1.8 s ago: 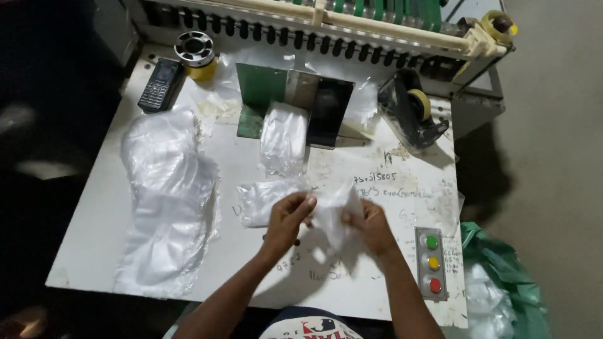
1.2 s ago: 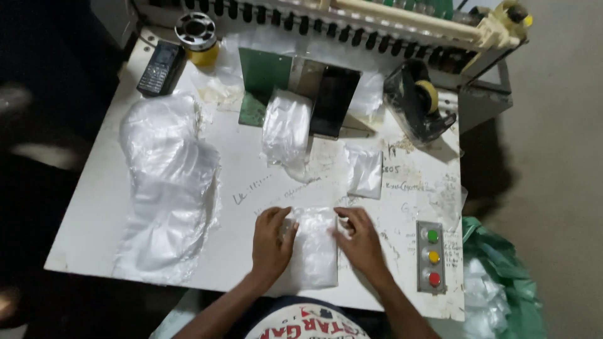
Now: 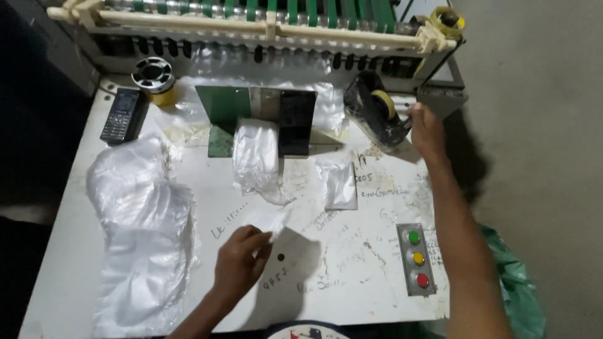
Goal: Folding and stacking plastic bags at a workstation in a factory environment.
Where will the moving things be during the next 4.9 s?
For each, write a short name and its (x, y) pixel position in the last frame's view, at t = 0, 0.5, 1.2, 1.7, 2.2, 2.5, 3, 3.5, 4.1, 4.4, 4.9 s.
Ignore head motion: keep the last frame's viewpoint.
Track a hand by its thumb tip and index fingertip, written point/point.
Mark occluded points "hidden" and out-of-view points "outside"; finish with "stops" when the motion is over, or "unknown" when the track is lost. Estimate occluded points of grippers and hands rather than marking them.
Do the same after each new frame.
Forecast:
folded plastic bag packet: (337, 184) (337, 184) (337, 184) (414, 193) hidden hidden hidden hidden hidden hidden hidden
folded plastic bag packet: (267, 224) (276, 215) (314, 229) (426, 182) hidden hidden hidden hidden hidden hidden hidden
stack of clear plastic bags: hidden hidden hidden hidden hidden hidden hidden hidden (192, 95) (192, 95) (208, 77)
stack of clear plastic bags: hidden hidden hidden hidden hidden hidden hidden hidden (330, 107) (330, 107) (330, 92)
left hand: (269, 245)/(272, 238) (284, 236)/(286, 231) (293, 208)/(300, 205) (292, 224)/(289, 211) (258, 204)/(253, 195) (183, 144)/(183, 164) (177, 88)/(190, 107) (193, 97)/(196, 107) (162, 88)/(187, 118) (164, 72)/(181, 101) (216, 83)/(200, 87)
right hand: (414, 107)/(402, 117) (410, 159)/(408, 160) (314, 223)/(320, 211) (413, 200)/(439, 205) (460, 230)/(464, 228) (345, 160)/(348, 155) (344, 159)/(344, 155) (345, 161)/(345, 157) (353, 115)/(359, 122) (334, 87)/(346, 105) (319, 110)/(325, 105)

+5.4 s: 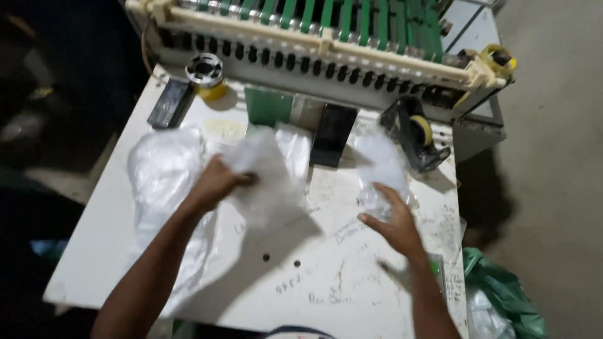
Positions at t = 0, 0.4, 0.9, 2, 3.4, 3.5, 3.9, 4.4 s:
stack of clear plastic bags: (264, 177) (327, 259) (315, 236) (315, 242) (344, 255) (346, 253) (347, 249) (364, 235)
single clear plastic bag: hidden hidden hidden hidden (309, 243) (308, 240) (320, 262) (346, 228)
left hand: (261, 180)/(252, 163) (325, 233)/(313, 244) (298, 249)/(297, 231) (311, 240)/(311, 238) (294, 246)/(294, 245) (288, 244)/(289, 251) (312, 249)/(309, 251) (338, 235)/(340, 231)
right hand: (359, 220)/(370, 185) (321, 235)/(324, 228) (327, 251)/(320, 248) (312, 252)/(315, 231) (365, 276)/(342, 248) (359, 275)/(347, 243) (347, 266)/(345, 243) (359, 240)/(365, 232)

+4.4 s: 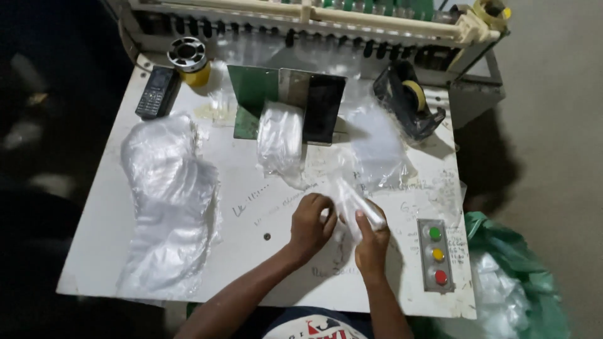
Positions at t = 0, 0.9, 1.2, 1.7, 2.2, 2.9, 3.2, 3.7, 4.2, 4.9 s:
stack of clear plastic bags: (358, 205) (308, 217) (321, 214) (293, 208) (323, 241) (313, 274) (313, 281) (282, 202) (290, 198) (276, 192)
left hand: (332, 207)/(333, 203) (304, 208)/(312, 190) (312, 209)/(313, 187) (322, 231)/(322, 210) (297, 221)/(296, 216) (303, 251)/(304, 248) (307, 264)/(299, 261) (284, 224)/(284, 216) (301, 219)/(299, 218) (251, 182)/(256, 184)
right hand: (353, 210)/(359, 202) (317, 196)/(311, 204) (340, 185)/(343, 163) (341, 177)/(327, 163) (332, 242)/(338, 219) (318, 253)/(326, 251) (321, 262)/(326, 265) (434, 95)/(426, 108) (415, 161)/(412, 159) (364, 163)/(359, 164)

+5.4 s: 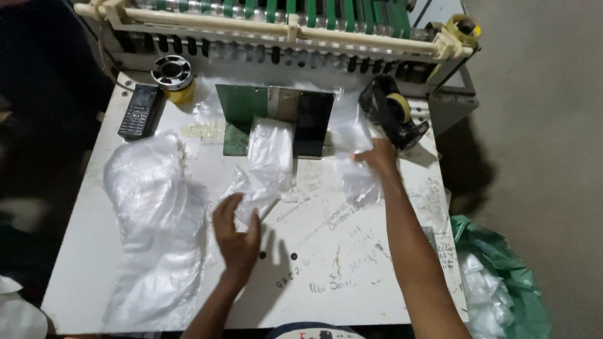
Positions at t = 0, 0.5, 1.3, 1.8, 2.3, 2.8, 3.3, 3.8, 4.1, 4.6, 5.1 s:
stack of clear plastic bags: (356, 160) (348, 225) (337, 218) (326, 201) (326, 230) (337, 235) (426, 218) (354, 225) (389, 211) (337, 217) (327, 237)
single clear plastic bag: hidden hidden hidden hidden hidden (159, 254) (339, 230) (325, 224) (318, 209) (306, 208) (311, 211)
left hand: (258, 211)/(243, 195) (352, 226)/(337, 227) (317, 211)/(306, 202) (308, 208)/(289, 200) (305, 231)/(293, 214) (151, 260)/(148, 259) (317, 205)/(325, 215) (306, 224)/(309, 225) (284, 217)/(311, 239) (295, 208)/(289, 211) (314, 220)/(307, 219)
right hand: (355, 158)/(370, 145) (348, 220)/(347, 217) (353, 225)/(365, 193) (324, 222)/(324, 205) (329, 229)/(327, 222) (342, 234)/(341, 222) (420, 223)/(437, 215) (355, 237)/(347, 224) (386, 220)/(390, 208) (343, 227)/(333, 219) (333, 238)/(335, 220)

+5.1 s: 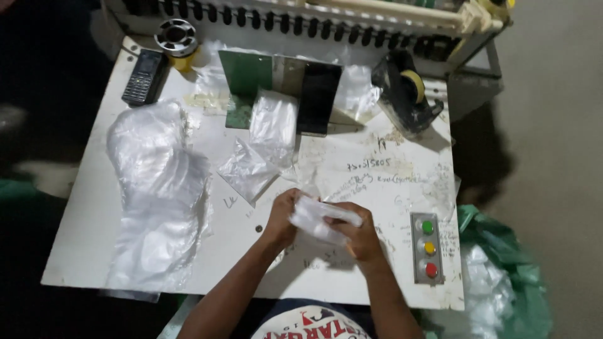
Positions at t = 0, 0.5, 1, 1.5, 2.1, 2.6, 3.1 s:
stack of clear plastic bags: (323, 219) (350, 195) (354, 172) (322, 204) (364, 205) (311, 261) (304, 271)
single clear plastic bag: (309, 193) (330, 193) hidden hidden hidden hidden hidden
left hand: (312, 202)/(305, 201) (324, 201)/(328, 196) (356, 213)/(356, 212) (330, 206)/(334, 190) (338, 208)/(340, 210) (306, 243)/(301, 231) (300, 256)/(296, 238)
right hand: (329, 221)/(333, 204) (353, 203)/(357, 191) (369, 194)/(358, 189) (344, 204)/(339, 199) (348, 222)/(353, 205) (320, 239)/(316, 233) (306, 253)/(313, 256)

